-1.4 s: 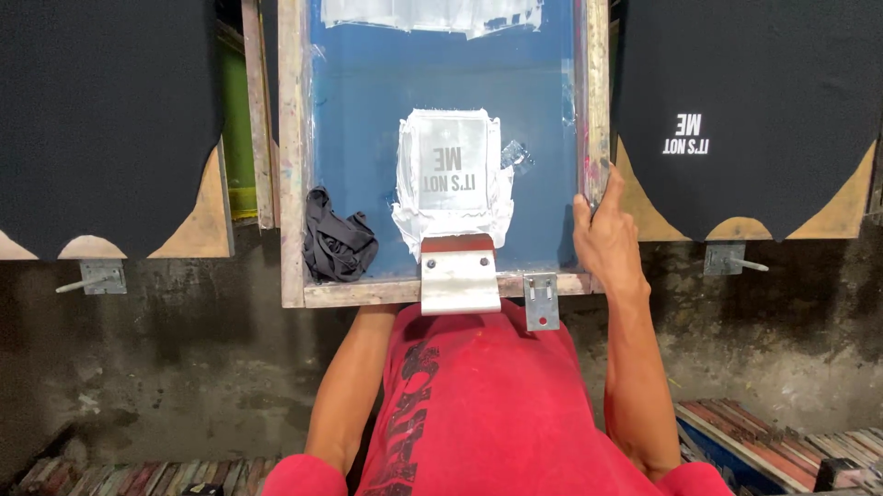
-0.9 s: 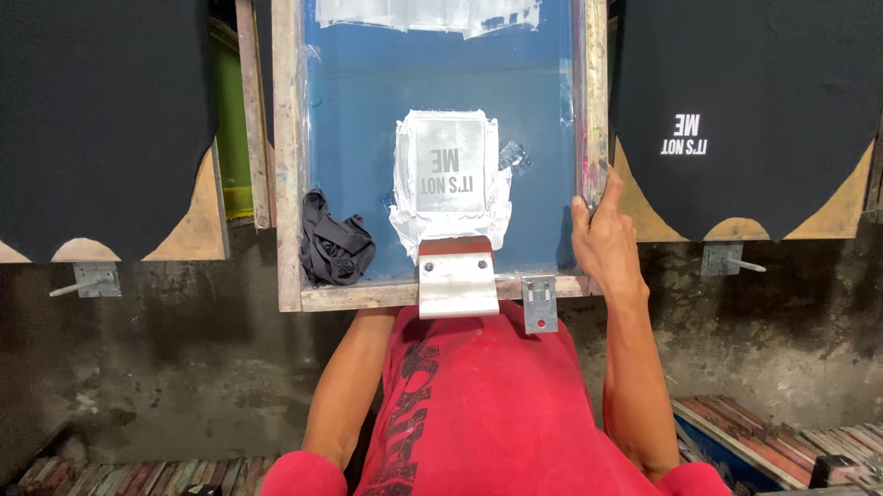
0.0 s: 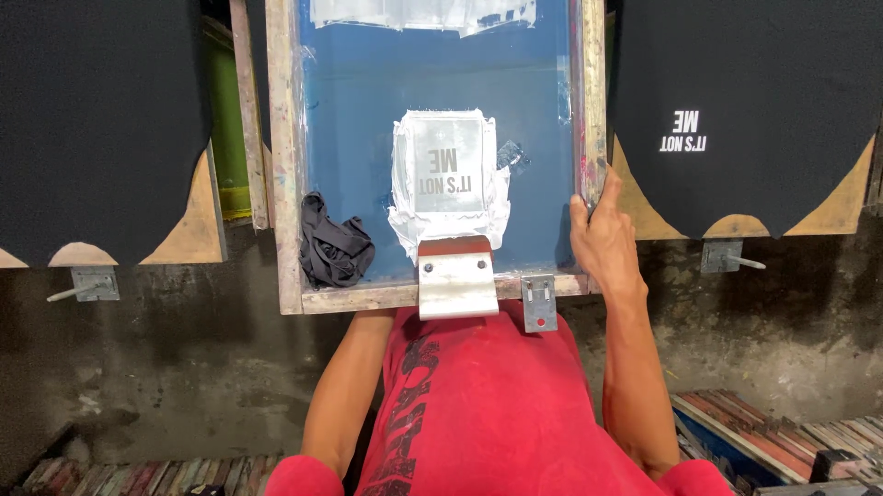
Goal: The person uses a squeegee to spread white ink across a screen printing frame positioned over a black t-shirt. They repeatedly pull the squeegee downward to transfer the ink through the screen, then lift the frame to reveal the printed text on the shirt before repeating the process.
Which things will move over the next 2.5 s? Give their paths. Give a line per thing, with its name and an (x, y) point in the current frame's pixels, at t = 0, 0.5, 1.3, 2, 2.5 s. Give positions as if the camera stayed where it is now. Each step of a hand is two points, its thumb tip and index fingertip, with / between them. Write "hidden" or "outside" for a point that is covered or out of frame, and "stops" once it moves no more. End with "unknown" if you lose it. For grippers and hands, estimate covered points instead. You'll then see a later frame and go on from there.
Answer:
left hand: (304, 248)/(297, 230) (270, 223)/(276, 198) (309, 219)/(276, 183) (309, 225)/(279, 185) (313, 225)/(283, 191)

